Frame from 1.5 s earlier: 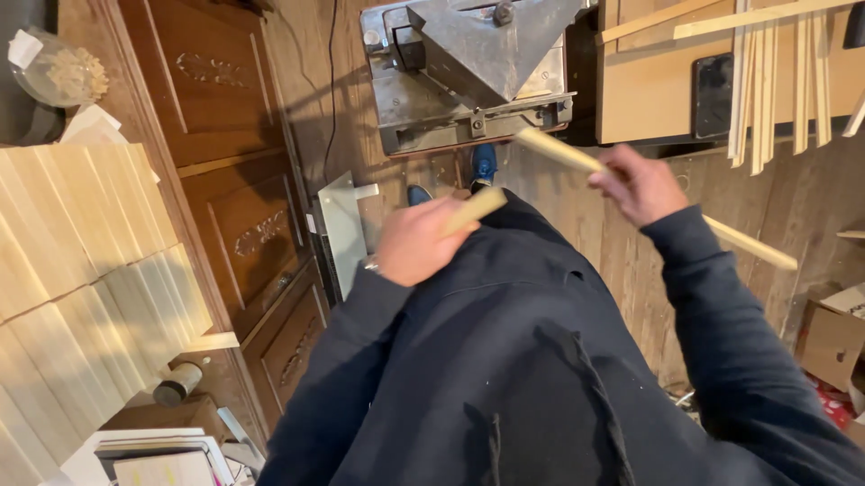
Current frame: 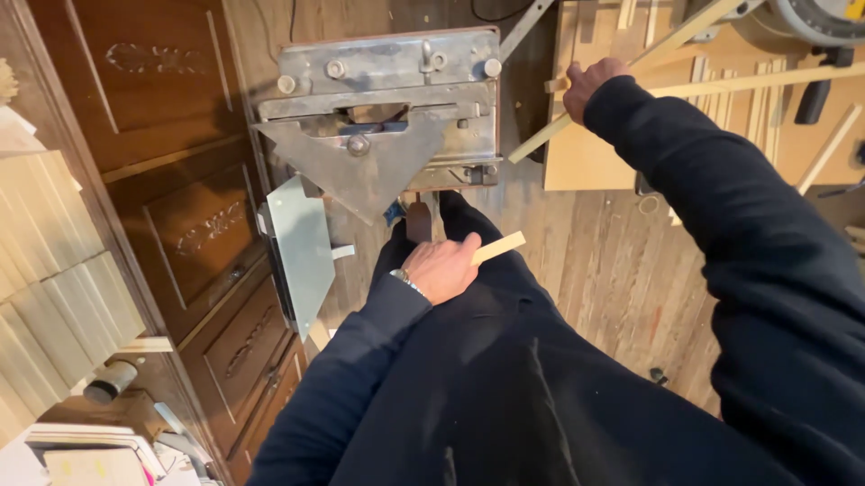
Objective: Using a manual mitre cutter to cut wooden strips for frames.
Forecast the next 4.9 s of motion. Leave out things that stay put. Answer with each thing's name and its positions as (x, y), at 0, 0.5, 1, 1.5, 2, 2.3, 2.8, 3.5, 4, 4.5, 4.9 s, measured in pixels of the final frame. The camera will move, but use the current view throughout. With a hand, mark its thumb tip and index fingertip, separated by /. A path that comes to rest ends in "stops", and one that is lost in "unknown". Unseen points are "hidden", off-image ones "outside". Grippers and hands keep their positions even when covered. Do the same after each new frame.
short pale wooden strip: (480, 254) (451, 270) (355, 347) (426, 345) (484, 213) (479, 170) (488, 165) (464, 175) (457, 194) stops
long thin pale wooden strip: (638, 62) (637, 132) (615, 319) (641, 225) (638, 159) (644, 153) (666, 148) (683, 144) (625, 131) (622, 136) (620, 140)
thick brown wooden moulding piece: (584, 81) (567, 129) (494, 324) (543, 219) (547, 132) (537, 140) (512, 151) (494, 155) (472, 163) (467, 159) (463, 162)
left hand: (474, 262)/(464, 252) (443, 282)/(439, 266) (356, 348)/(354, 341) (417, 340)/(427, 325) (467, 215)/(480, 174) (463, 176)/(475, 134) (470, 162)/(476, 147) (452, 171)/(454, 146) (450, 179)/(449, 147) (457, 174)/(455, 154) (453, 176)/(450, 157)
right hand: (576, 97)/(580, 92) (560, 158)/(552, 133) (559, 292)/(545, 292) (621, 201)/(661, 173) (651, 111)/(678, 87) (634, 130)/(653, 111) (625, 137)/(622, 120) (627, 133)/(669, 106) (542, 137)/(528, 117) (526, 132)/(512, 122) (519, 154)/(504, 131)

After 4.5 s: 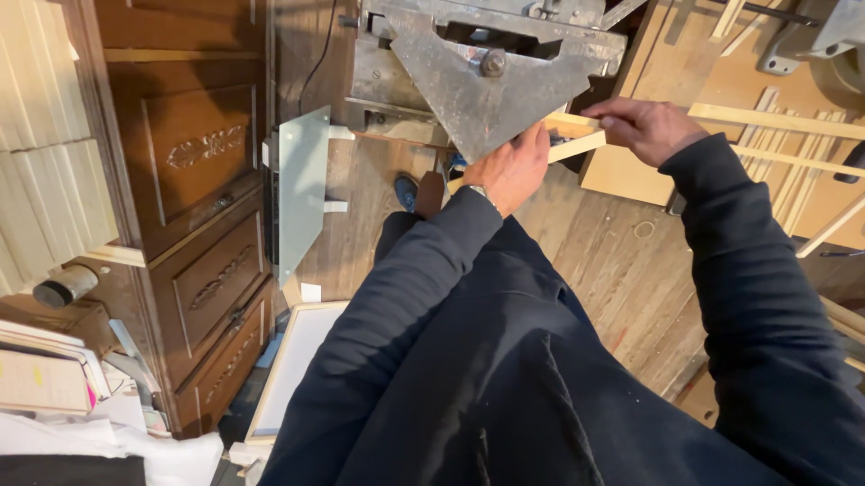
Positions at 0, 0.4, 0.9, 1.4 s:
right hand: (608, 122)/(592, 109) (598, 141)/(586, 116) (590, 118)/(581, 114) (584, 113)/(586, 110)

